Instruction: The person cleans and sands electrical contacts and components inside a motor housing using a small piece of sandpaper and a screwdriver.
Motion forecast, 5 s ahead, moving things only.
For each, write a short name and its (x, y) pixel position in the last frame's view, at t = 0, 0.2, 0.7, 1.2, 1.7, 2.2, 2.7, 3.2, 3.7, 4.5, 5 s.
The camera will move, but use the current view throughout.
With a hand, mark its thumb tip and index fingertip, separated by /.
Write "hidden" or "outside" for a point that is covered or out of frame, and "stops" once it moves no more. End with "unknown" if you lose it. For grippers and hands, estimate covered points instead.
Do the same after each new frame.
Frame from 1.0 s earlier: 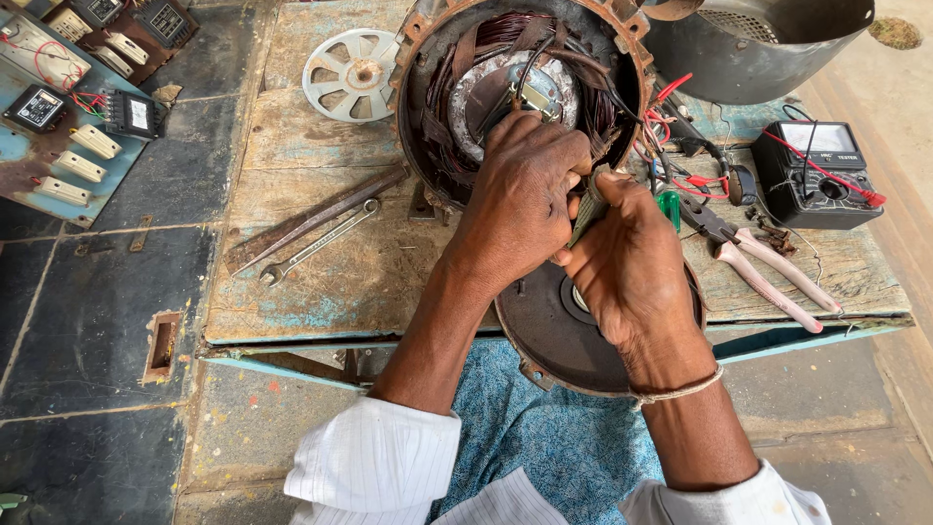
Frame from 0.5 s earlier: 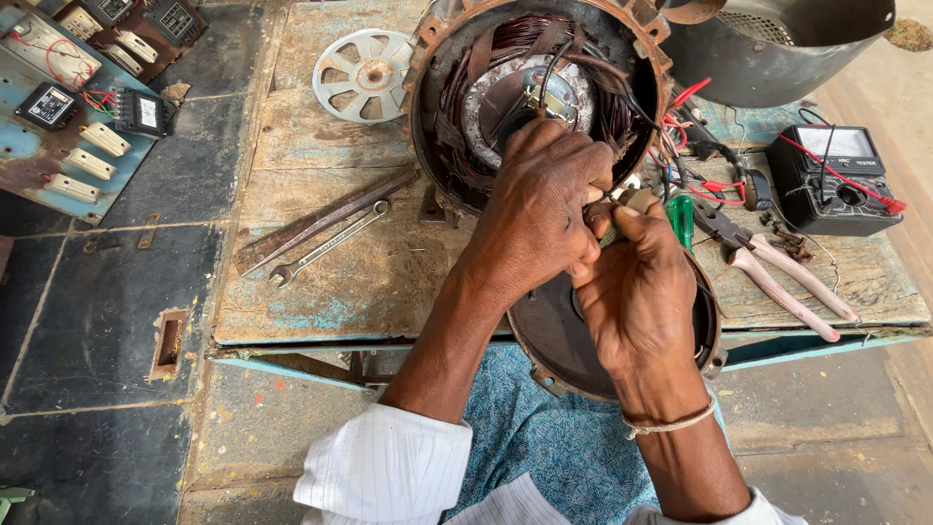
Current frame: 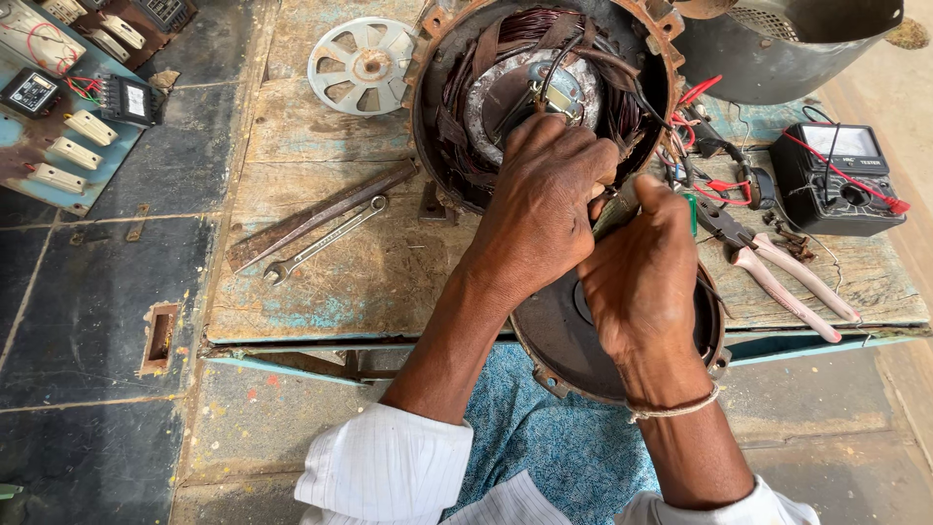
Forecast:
small folded piece of sandpaper: (617, 209) (609, 216) (662, 205) (621, 201) (632, 203) (638, 250) (621, 196) (621, 200) (661, 212) (688, 227) (605, 213)
right hand: (648, 186)/(612, 190) (622, 182)/(627, 196) (625, 244)/(670, 177) (602, 210)/(622, 190) (602, 221)/(630, 184) (621, 257)/(628, 239) (586, 198)/(622, 174) (593, 200)/(618, 183) (627, 233)/(664, 189) (671, 229)/(686, 218) (623, 190)/(610, 192)

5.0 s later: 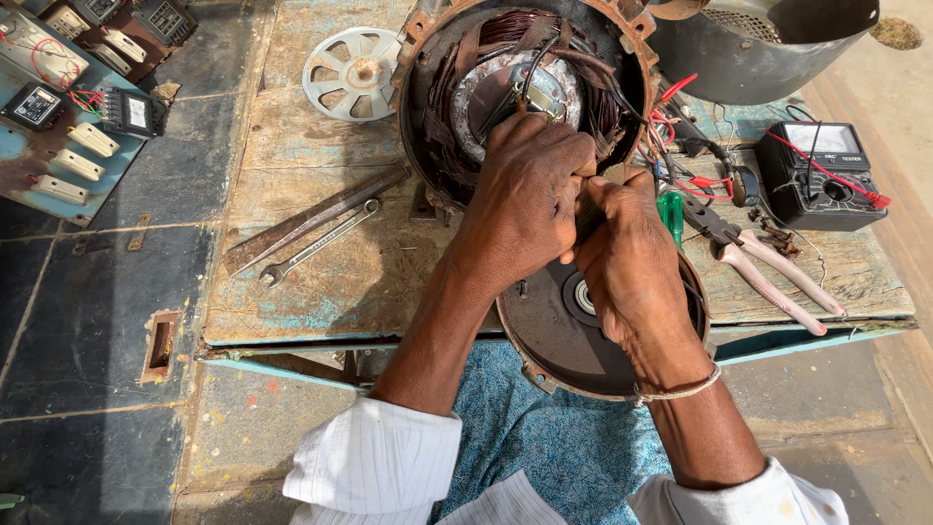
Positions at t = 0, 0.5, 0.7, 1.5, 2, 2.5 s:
small folded piece of sandpaper: (592, 207) (625, 241) (598, 211) (594, 205) (599, 212) (649, 216)
right hand: (609, 183)/(597, 186) (644, 208)/(636, 220) (624, 201)/(588, 191) (611, 181)/(596, 194) (626, 195)/(612, 201) (651, 229)/(652, 217)

